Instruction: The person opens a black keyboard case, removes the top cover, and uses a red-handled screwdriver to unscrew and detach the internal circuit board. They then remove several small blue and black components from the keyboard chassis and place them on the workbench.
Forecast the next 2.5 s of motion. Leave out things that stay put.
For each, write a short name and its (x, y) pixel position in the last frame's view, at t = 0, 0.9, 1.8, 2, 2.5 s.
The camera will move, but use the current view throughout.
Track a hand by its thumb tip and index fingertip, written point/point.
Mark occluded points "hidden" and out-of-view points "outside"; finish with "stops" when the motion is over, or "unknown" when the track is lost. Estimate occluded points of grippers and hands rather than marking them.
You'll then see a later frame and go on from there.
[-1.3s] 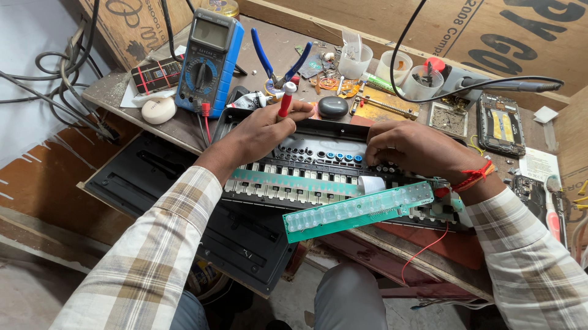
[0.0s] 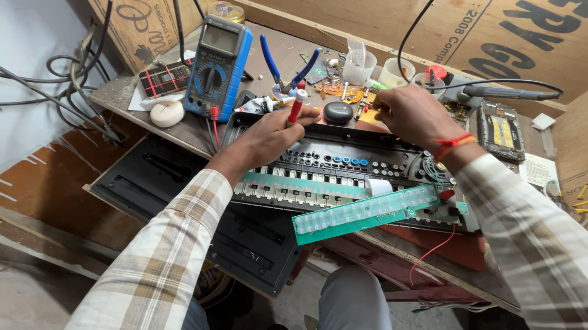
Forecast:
right hand: (376, 115)/(377, 108) (370, 111)/(366, 106) (365, 111)/(368, 106) (369, 106)/(364, 101) (374, 111)/(367, 107)

